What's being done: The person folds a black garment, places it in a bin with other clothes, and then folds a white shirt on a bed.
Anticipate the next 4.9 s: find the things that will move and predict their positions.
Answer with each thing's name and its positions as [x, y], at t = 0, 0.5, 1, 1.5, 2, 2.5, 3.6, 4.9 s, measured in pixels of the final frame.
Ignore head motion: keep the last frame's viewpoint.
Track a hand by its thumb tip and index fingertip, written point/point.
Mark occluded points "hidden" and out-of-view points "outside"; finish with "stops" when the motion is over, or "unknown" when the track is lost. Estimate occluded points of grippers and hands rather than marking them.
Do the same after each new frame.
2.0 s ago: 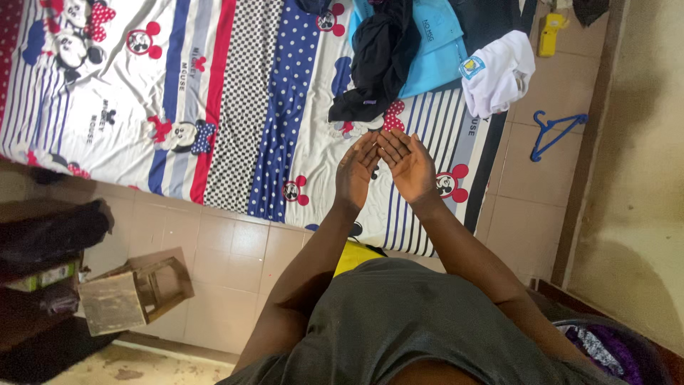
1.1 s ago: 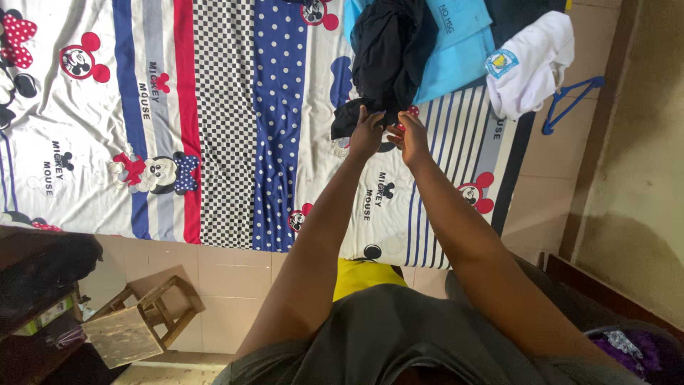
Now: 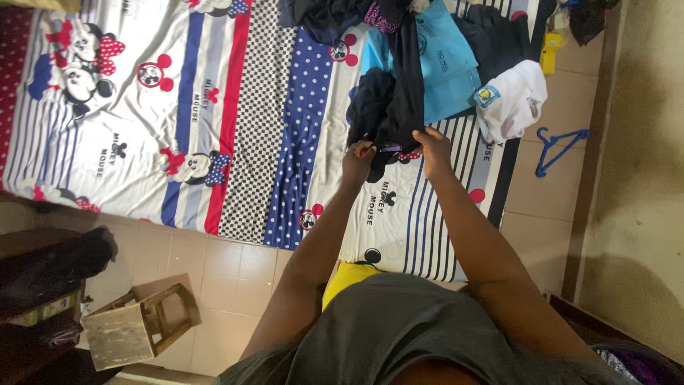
black garment: [389, 107] [378, 179] [383, 277] [356, 306] [235, 349] [123, 380] outside [172, 139]
left hand: [374, 148]/[372, 145] [351, 178]/[354, 173] [344, 232]/[347, 229] [332, 312]/[314, 289] [185, 358]/[160, 351] outside outside [223, 188]/[229, 183]
right hand: [416, 132]/[416, 127] [405, 184]/[411, 151] [406, 227]/[399, 225] [366, 264]/[364, 267] [222, 325]/[252, 331] [48, 384]/[87, 382] outside [272, 147]/[269, 141]

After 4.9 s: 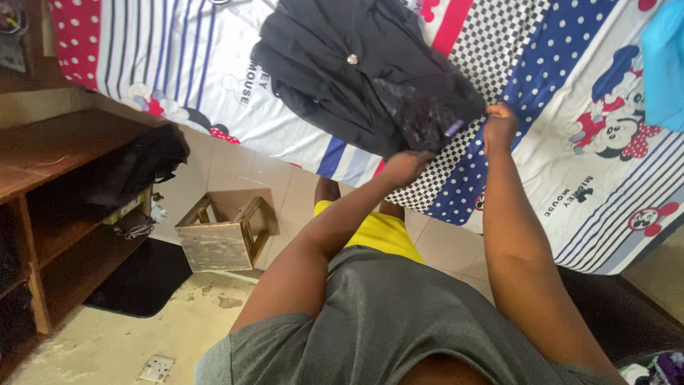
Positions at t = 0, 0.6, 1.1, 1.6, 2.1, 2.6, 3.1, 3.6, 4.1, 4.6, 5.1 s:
black garment: [363, 75] [371, 73] [366, 70] [364, 57] [363, 69] [365, 75] [360, 66] [368, 62] [374, 64] [365, 70] [373, 83]
left hand: [426, 164]/[430, 155] outside unknown
right hand: [490, 114]/[485, 103] [448, 52]/[446, 42] [416, 20]/[416, 21] [420, 49]/[419, 49] [352, 117]/[352, 113] [338, 133]/[335, 129] [349, 126]/[347, 121] [395, 75]/[401, 59] [409, 119]/[413, 101] [443, 89]/[458, 55] [452, 131]/[453, 121]

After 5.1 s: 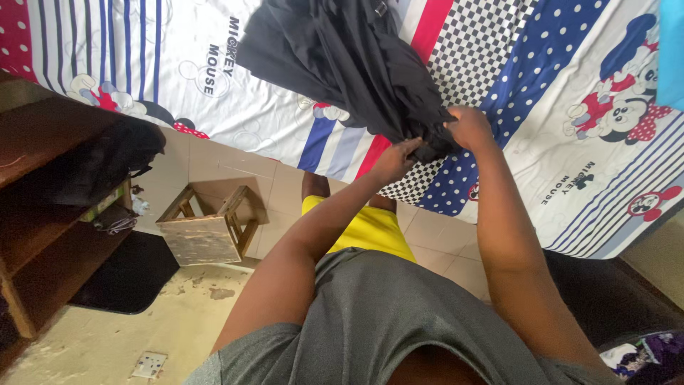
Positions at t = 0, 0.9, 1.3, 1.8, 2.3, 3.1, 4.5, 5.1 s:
black garment: [353, 64] [314, 37] [319, 44] [351, 82] [329, 76] [331, 92] outside outside
left hand: [412, 159]/[421, 140] [342, 100]/[331, 77] [344, 107]/[346, 77] [354, 146]/[359, 126] [282, 105]/[270, 101] [291, 87]/[299, 82] outside outside
right hand: [443, 119]/[444, 107] [380, 40]/[378, 30] [389, 76]/[358, 51] [411, 102]/[396, 97] [352, 23]/outside [365, 78]/[360, 72] outside outside

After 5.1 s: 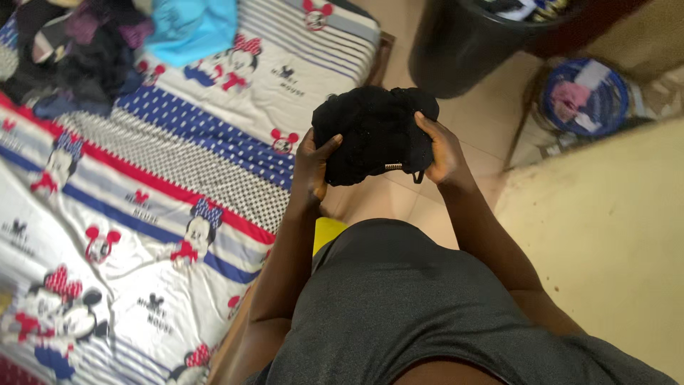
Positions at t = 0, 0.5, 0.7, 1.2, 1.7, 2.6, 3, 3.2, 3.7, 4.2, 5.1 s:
black garment: [374, 134] [431, 49] [446, 14] outside outside outside outside outside outside outside outside
left hand: [340, 135]/[335, 117] [400, 38]/[401, 26] outside outside outside outside outside outside outside outside outside
right hand: [421, 112]/[402, 110] [483, 44]/[464, 44] [495, 17]/[479, 19] [538, 4]/[521, 8] outside outside outside outside outside outside outside

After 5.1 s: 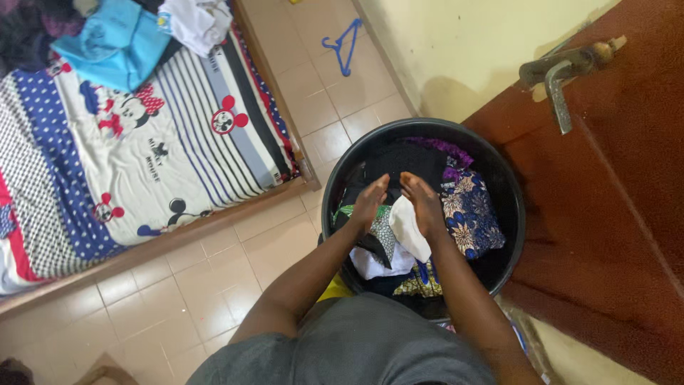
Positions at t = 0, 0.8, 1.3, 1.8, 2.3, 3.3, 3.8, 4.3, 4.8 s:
light blue insulated bag: [115, 45] [115, 45] [115, 45] [115, 45] [115, 45] [115, 45] [121, 39] [111, 62] [51, 82]
left hand: [380, 184]/[386, 176] [206, 238]/[231, 204] [15, 284]/[49, 238] outside outside [54, 64]/[67, 58] [108, 67]/[116, 65] [108, 90]/[109, 94] [31, 61]/outside
right hand: [412, 182]/[405, 175] [293, 207]/[261, 200] [103, 234]/[77, 230] [1, 222]/outside outside [81, 36]/[81, 47] [141, 57]/[148, 65] [120, 98]/[121, 96] [127, 139]/[126, 136]

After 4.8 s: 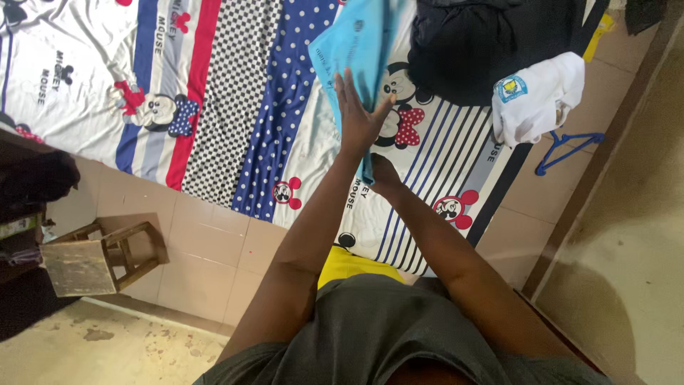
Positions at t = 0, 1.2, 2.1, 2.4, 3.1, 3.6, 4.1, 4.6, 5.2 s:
light blue insulated bag: [353, 64] [323, 156] [231, 238] [194, 282] [154, 353] [155, 346] [163, 350] [120, 347] [106, 354]
pink cow-print bag: hidden [322, 180] [322, 180] [231, 223] [143, 283] [168, 253] [134, 298] [165, 307] [195, 298]
left hand: [388, 100]/[347, 73] [232, 251]/[245, 238] [114, 371]/[141, 333] outside outside outside outside outside outside
right hand: [362, 170]/[363, 163] [377, 180]/[377, 172] [266, 290]/[260, 285] [222, 293]/[234, 280] outside outside/[146, 380] outside outside [184, 364]/[187, 353]

